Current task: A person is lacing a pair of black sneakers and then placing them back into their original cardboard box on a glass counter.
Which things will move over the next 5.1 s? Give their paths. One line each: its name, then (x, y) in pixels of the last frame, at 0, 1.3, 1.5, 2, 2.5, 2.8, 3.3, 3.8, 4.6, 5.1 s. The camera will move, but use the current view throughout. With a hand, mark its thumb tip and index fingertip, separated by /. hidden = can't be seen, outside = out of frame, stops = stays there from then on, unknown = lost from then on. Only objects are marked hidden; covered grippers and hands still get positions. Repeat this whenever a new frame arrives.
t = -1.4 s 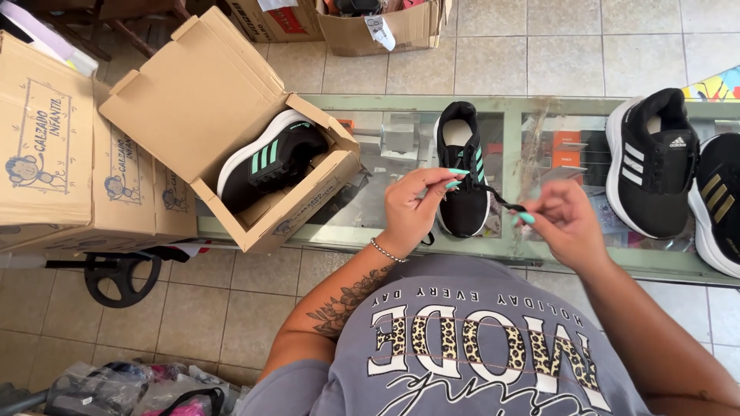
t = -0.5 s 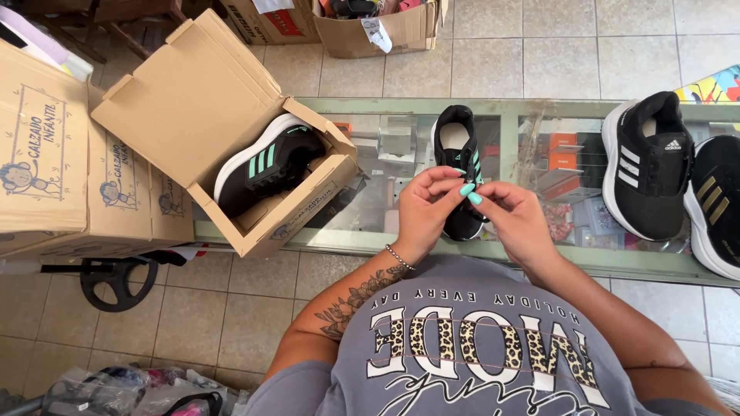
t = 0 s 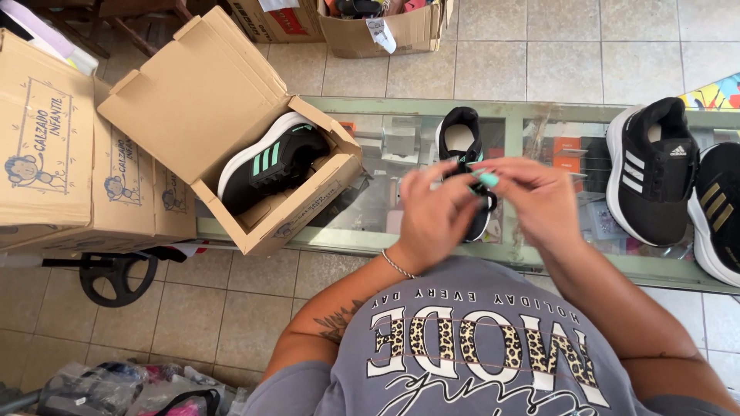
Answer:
black shoelace: (472, 180) (466, 217) (518, 217) (456, 182) (444, 187) (435, 198) (399, 186) (394, 197) (444, 184) (464, 183)
left hand: (477, 202)/(471, 200) (464, 219)/(461, 203) (380, 183)/(374, 172) (452, 178)/(435, 189) (444, 174)/(435, 187) (444, 185)/(437, 188) (327, 190)/(318, 184) (329, 206)/(332, 208) (452, 171)/(450, 153) (456, 177)/(469, 179)
right hand: (480, 177)/(483, 176) (473, 213)/(469, 206) (546, 154)/(553, 145) (470, 180)/(462, 173) (459, 180)/(452, 180) (455, 181)/(450, 180) (472, 175)/(460, 168) (474, 166)/(493, 169) (472, 173)/(475, 187) (482, 178)/(478, 188)

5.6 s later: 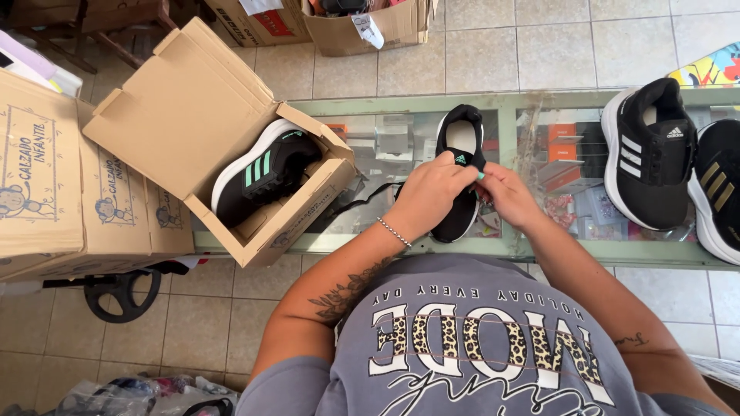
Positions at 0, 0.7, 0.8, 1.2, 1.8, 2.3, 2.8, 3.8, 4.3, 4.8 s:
black shoelace: (376, 196) (528, 176) (536, 177) (457, 179) (439, 186) (444, 186) (387, 201) (455, 184) (378, 197) (459, 180)
left hand: (460, 174)/(465, 182) (440, 167)/(455, 162) (443, 166)/(456, 165) (447, 174)/(429, 162) (430, 167)/(431, 165) (433, 175)/(429, 188) (294, 220)/(306, 220) (457, 169)/(460, 162) (458, 158)/(456, 174) (466, 165)/(462, 170)
right hand: (477, 174)/(475, 187) (711, 151)/(697, 157) (736, 154)/(723, 165) (478, 170)/(474, 167) (450, 161)/(449, 167) (451, 178)/(449, 173) (469, 162)/(470, 148) (478, 158)/(475, 170) (479, 160)/(480, 174) (482, 159)/(476, 167)

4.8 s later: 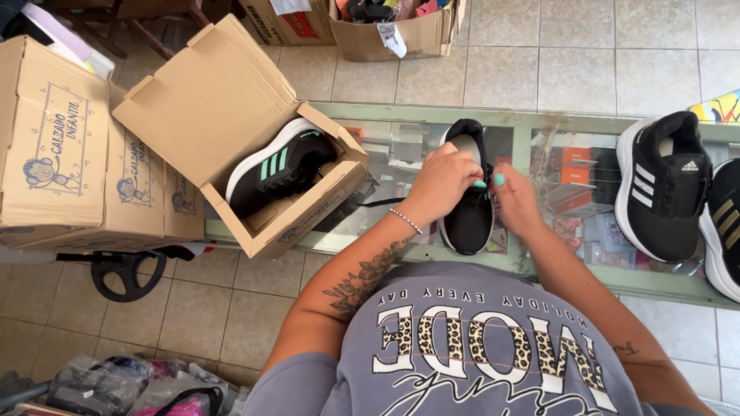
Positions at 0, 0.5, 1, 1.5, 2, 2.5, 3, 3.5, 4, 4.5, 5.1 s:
black shoelace: (472, 193) (474, 191) (536, 164) (459, 182) (452, 188) (456, 190) (462, 194) (462, 199) (422, 192) (443, 198) (479, 201)
left hand: (481, 179)/(476, 183) (478, 179)/(475, 180) (475, 156)/(474, 180) (457, 176)/(443, 167) (438, 171)/(445, 173) (449, 175)/(442, 172) (460, 181)/(452, 179) (460, 182)/(454, 187) (370, 193)/(379, 197) (383, 208)/(370, 232) (480, 177)/(483, 180)
right hand: (496, 175)/(490, 182) (494, 184)/(490, 181) (673, 120)/(675, 127) (473, 167)/(469, 155) (459, 164)/(460, 169) (458, 170)/(462, 173) (471, 179)/(495, 153) (475, 178)/(490, 147) (485, 177)/(484, 155) (476, 179)/(496, 191) (498, 181)/(497, 190)

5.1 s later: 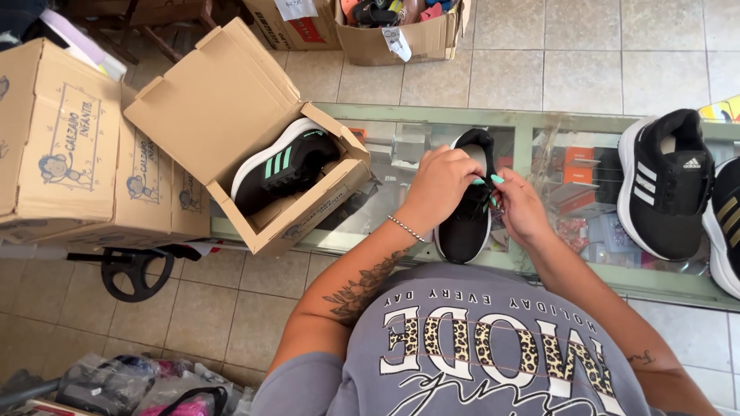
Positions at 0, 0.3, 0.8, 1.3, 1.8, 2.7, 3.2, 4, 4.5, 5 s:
black shoelace: (475, 196) (477, 194) (475, 191) (472, 195) (473, 193) (492, 178) (499, 164) (482, 191) (480, 175) (475, 170)
left hand: (476, 173)/(479, 176) (483, 174)/(478, 178) (484, 162)/(471, 173) (478, 176)/(468, 181) (484, 177)/(479, 183) (480, 159)/(474, 169) (459, 175)/(460, 179) (466, 184)/(472, 157) (438, 181)/(469, 159) (434, 156)/(444, 146)
right hand: (496, 178)/(495, 187) (495, 178)/(493, 187) (494, 173)/(486, 187) (495, 175)/(486, 188) (499, 192)/(491, 184) (523, 178)/(516, 172) (518, 209)/(545, 163) (494, 191)/(497, 173) (502, 147)/(488, 139) (500, 164)/(496, 147)

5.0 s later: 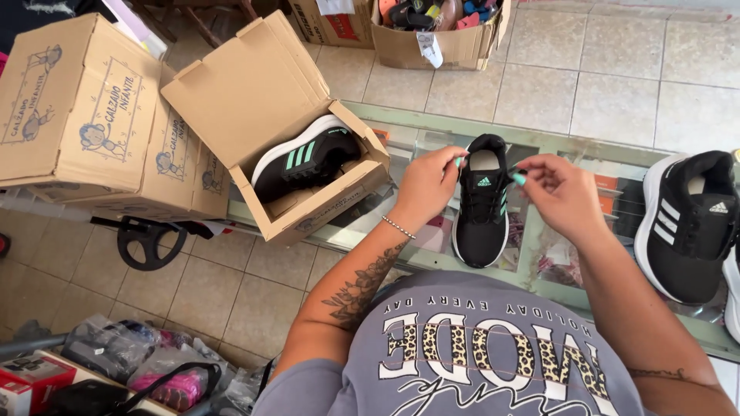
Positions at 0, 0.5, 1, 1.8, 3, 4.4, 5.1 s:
black sneaker with mint stripes: (482, 201) (481, 203) (482, 207) (482, 203) (276, 190) (308, 187) (308, 181)
black shoelace: (495, 185) (481, 200) (496, 188) (470, 205) hidden hidden hidden
left hand: (456, 165)/(467, 157) (456, 178)/(448, 159) (494, 192)/(493, 167) (466, 187)/(464, 186) (282, 227)/(271, 229) (275, 225)/(256, 220) (275, 213)/(269, 199)
right hand: (522, 182)/(520, 164) (490, 188)/(488, 160) (493, 202)/(499, 167) (509, 198)/(496, 173) (297, 197)/(268, 187) (279, 166)/(262, 141) (326, 164)/(316, 149)

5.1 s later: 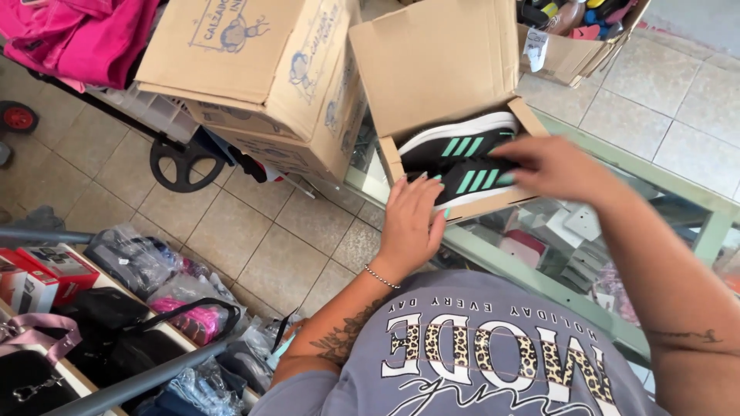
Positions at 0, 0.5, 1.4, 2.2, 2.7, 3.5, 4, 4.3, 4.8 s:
cardboard shoebox with hinged lid: (457, 141) (463, 150) (471, 158) (483, 181) (481, 180) (480, 175) stops
left hand: (445, 211)/(441, 194) (432, 213)/(433, 181) (471, 240)/(455, 193) (446, 243)/(431, 207) (446, 230)/(436, 217) (443, 224)/(438, 219) (442, 227)/(402, 217) (433, 221)/(413, 204) (433, 224)/(420, 218)
right hand: (509, 172)/(499, 151) (526, 182)/(537, 136) (517, 227)/(547, 160) (540, 235)/(537, 203) (526, 228)/(532, 208) (530, 215)/(535, 201) (541, 215)/(543, 208) (536, 206)/(542, 207) (522, 218)/(537, 212)

